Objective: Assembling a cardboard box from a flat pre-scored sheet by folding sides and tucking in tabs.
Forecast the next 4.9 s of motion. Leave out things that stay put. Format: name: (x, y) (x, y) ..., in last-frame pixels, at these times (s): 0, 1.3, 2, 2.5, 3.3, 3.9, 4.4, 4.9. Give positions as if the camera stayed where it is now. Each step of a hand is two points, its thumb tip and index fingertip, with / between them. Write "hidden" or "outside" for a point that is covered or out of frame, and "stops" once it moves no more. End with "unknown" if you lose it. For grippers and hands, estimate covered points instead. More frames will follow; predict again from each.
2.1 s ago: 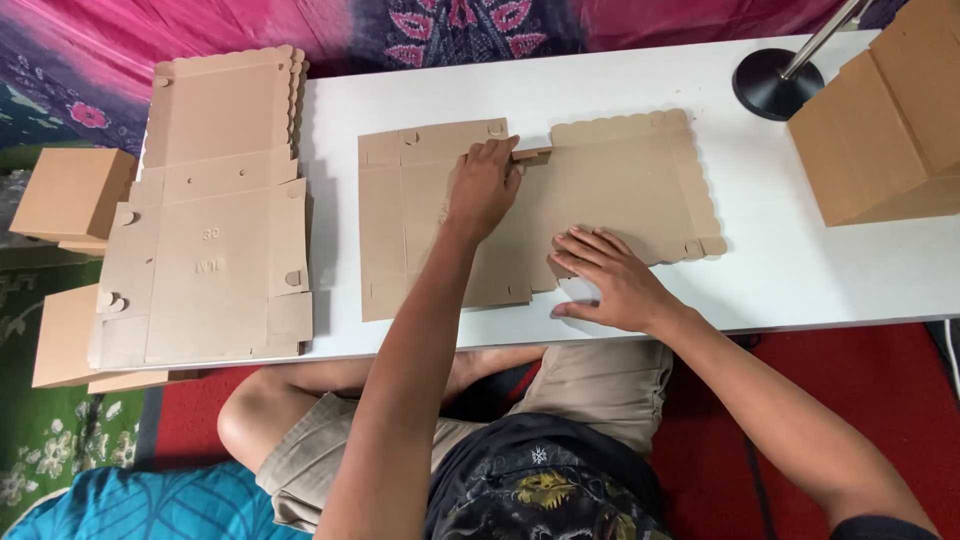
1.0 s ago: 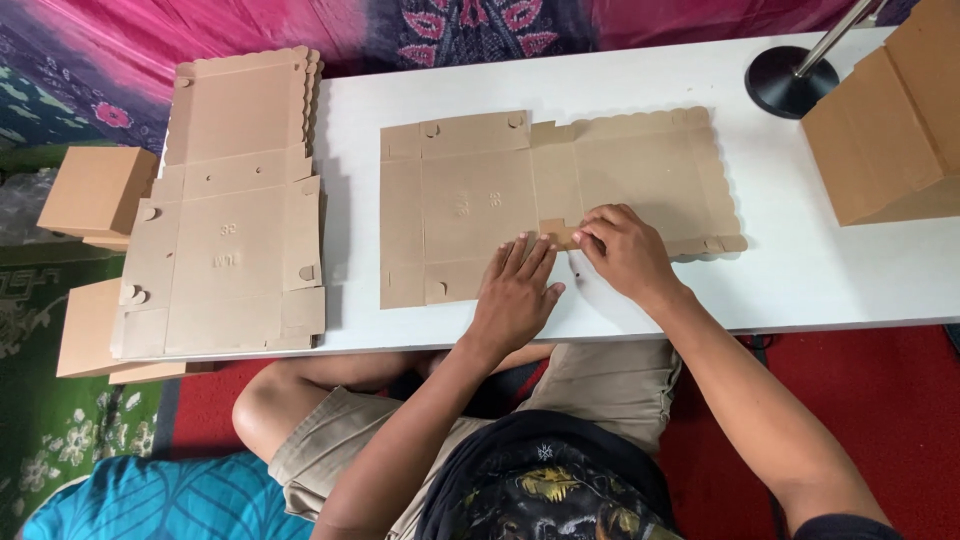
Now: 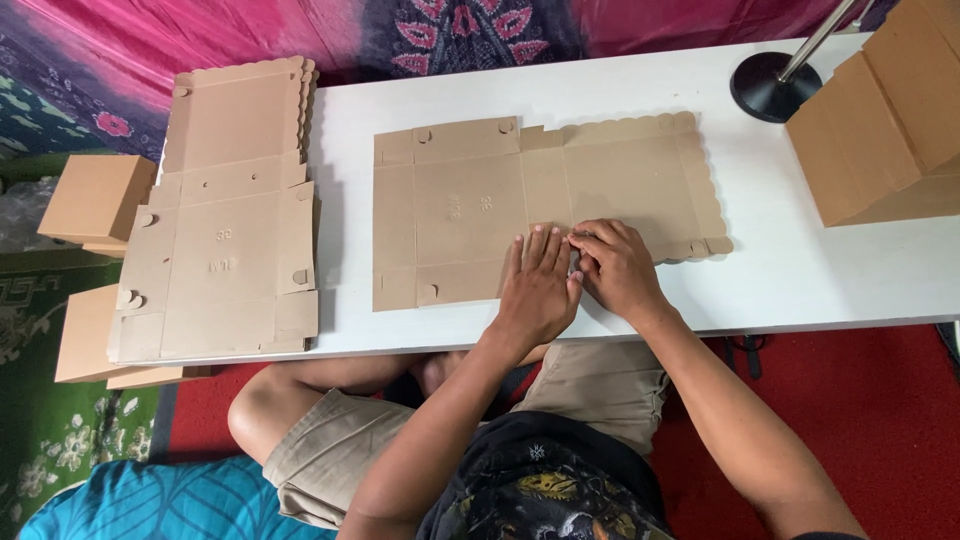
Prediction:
left hand: (579, 276)/(567, 243) (565, 278)/(561, 244) (543, 277)/(544, 245) (555, 273)/(556, 243) (504, 255)/(500, 230) (494, 259)/(489, 234) (530, 270)/(526, 242) (549, 270)/(548, 238)

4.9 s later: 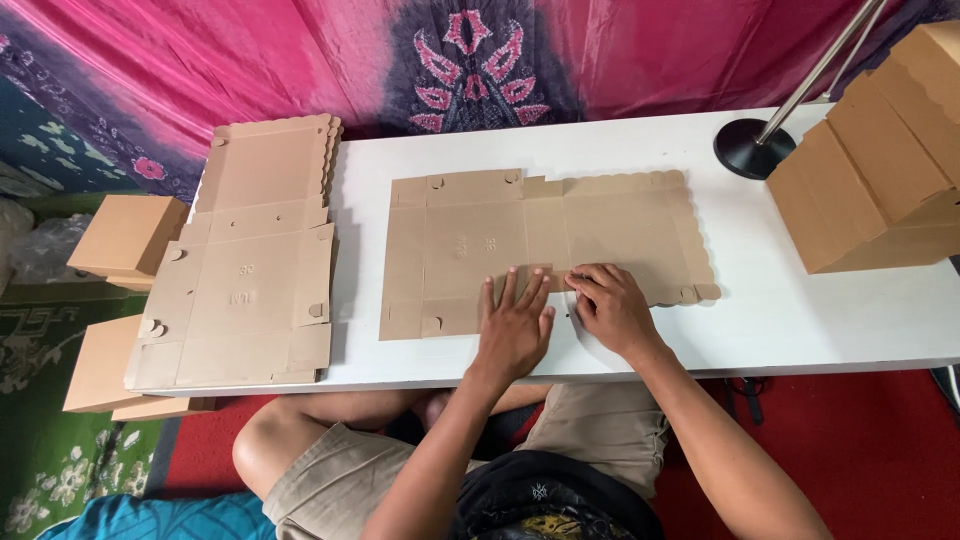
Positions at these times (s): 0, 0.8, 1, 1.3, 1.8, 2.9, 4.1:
flat pre-scored cardboard box sheet: (543, 247) (545, 246) (543, 247) (544, 247) (542, 248) (518, 251) (556, 273)
left hand: (551, 310)/(550, 281) (526, 298)/(521, 272) (569, 307)/(566, 277) (517, 297)/(514, 272) (527, 303)/(522, 274) (539, 312)/(532, 290) (505, 179)/(502, 180)
right hand: (580, 293)/(570, 286) (581, 291)/(570, 283) (579, 293)/(570, 283) (580, 290)/(569, 284) (577, 290)/(567, 281) (586, 288)/(584, 278) (591, 194)/(604, 181)

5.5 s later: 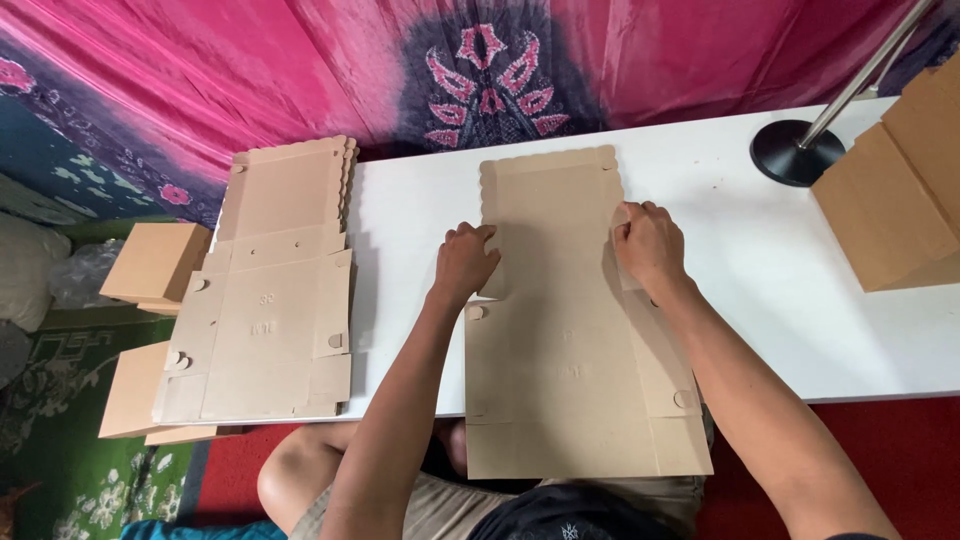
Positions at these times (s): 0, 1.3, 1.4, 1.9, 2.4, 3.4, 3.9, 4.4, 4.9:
flat pre-scored cardboard box sheet: (567, 297) (562, 303) (561, 303) (561, 308) (562, 309) (560, 312) stops
left hand: (493, 251)/(491, 231) (480, 176)/(490, 160) (477, 177)/(491, 163) (474, 185)/(486, 178) (528, 202)/(529, 182) (535, 212)/(530, 185) (524, 213)/(506, 190) (533, 213)/(526, 188) (530, 214)/(522, 190)
right hand: (627, 228)/(626, 211) (601, 161)/(585, 151) (602, 162)/(588, 155) (603, 164)/(593, 162) (560, 197)/(549, 186) (554, 198)/(544, 185) (560, 200)/(564, 183) (548, 206)/(542, 184) (546, 204)/(544, 185)

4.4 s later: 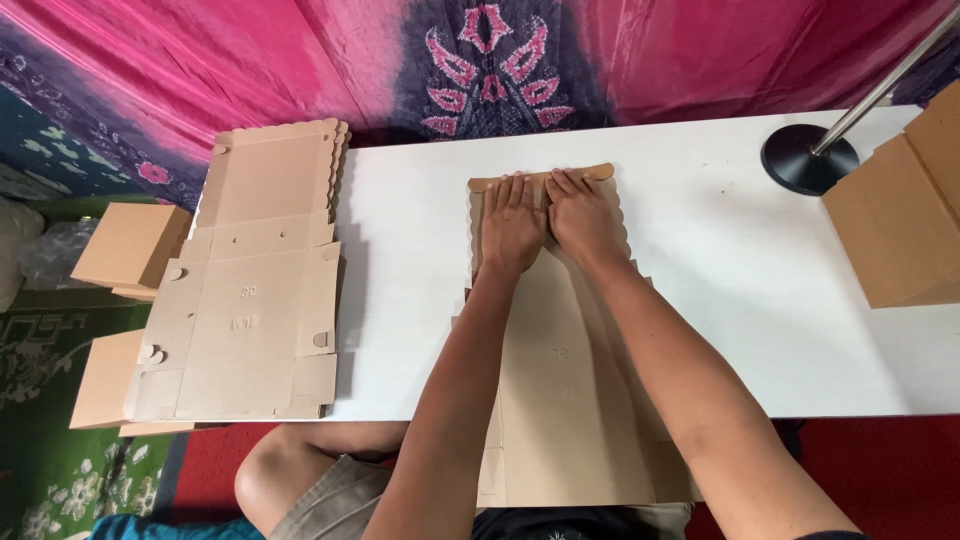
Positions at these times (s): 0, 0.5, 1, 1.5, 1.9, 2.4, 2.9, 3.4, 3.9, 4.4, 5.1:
left hand: (536, 210)/(529, 183) (534, 211)/(525, 185) (523, 207)/(500, 184) (526, 208)/(519, 182) (513, 210)/(492, 186) (521, 210)/(510, 184) (531, 210)/(529, 179) (516, 209)/(501, 182) (539, 211)/(535, 186) (512, 205)/(493, 180) (508, 202)/(487, 182)
right hand: (553, 203)/(547, 179) (550, 201)/(548, 181) (567, 196)/(580, 175) (553, 201)/(551, 179) (570, 195)/(579, 173) (554, 200)/(551, 179) (554, 200)/(546, 179) (558, 199)/(556, 176) (549, 204)/(540, 184) (567, 192)/(573, 172) (569, 190)/(574, 170)

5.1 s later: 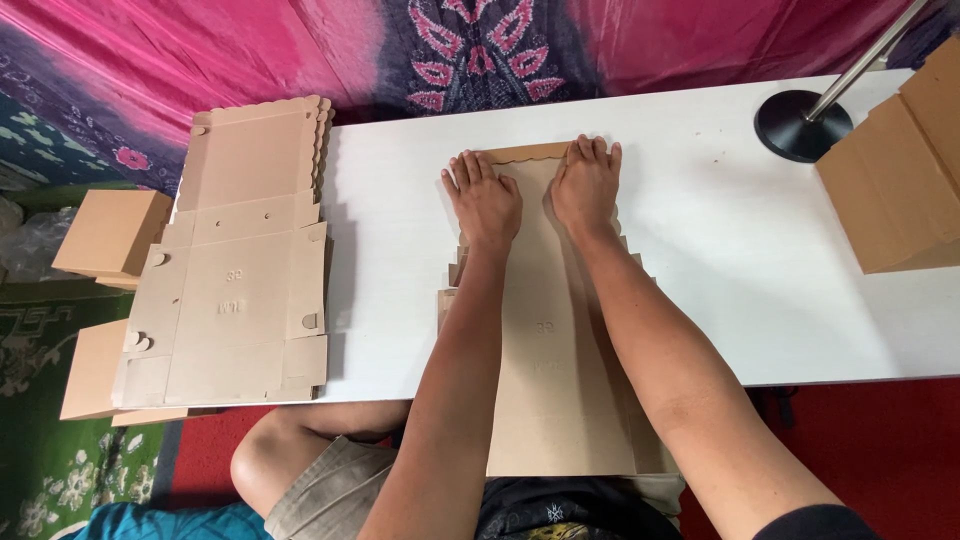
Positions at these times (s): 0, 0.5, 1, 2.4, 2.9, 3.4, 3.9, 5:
flat pre-scored cardboard box sheet: (543, 288) (543, 285) (553, 289) (506, 250) stops
left hand: (502, 177)/(480, 157) (470, 182)/(440, 145) (399, 252)/(383, 217) (445, 386)/(405, 349) (414, 400)/(386, 360) (443, 427)/(416, 385) (447, 422)/(405, 392) (457, 417)/(445, 388)
right hand: (565, 164)/(570, 143) (604, 156)/(621, 122) (700, 225)/(702, 193) (620, 351)/(627, 312) (637, 377)/(644, 332) (612, 400)/(634, 345) (616, 400)/(619, 374) (637, 416)/(691, 375)

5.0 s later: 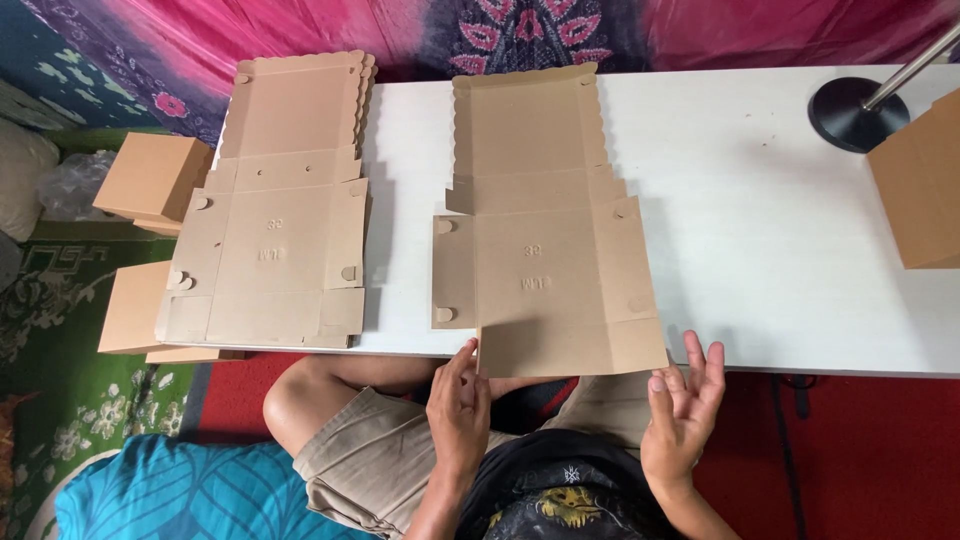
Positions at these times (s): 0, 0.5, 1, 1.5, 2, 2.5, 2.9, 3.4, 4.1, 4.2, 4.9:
left hand: (480, 372)/(471, 342) (488, 381)/(467, 347) (483, 377)/(461, 343) (479, 336)/(463, 309) (488, 332)/(475, 311) (474, 322)/(467, 302) (470, 314)/(465, 309) (473, 308)/(460, 294) (487, 318)/(463, 281) (487, 316)/(462, 280) (478, 294)/(444, 268)
right hand: (657, 383)/(715, 347) (607, 380)/(631, 344) (619, 373)/(638, 334) (621, 333)/(650, 289) (620, 321)/(637, 300) (625, 319)/(639, 295) (616, 316)/(630, 293) (621, 316)/(631, 279) (624, 305)/(642, 264) (622, 302)/(634, 266) (620, 297)/(633, 267)

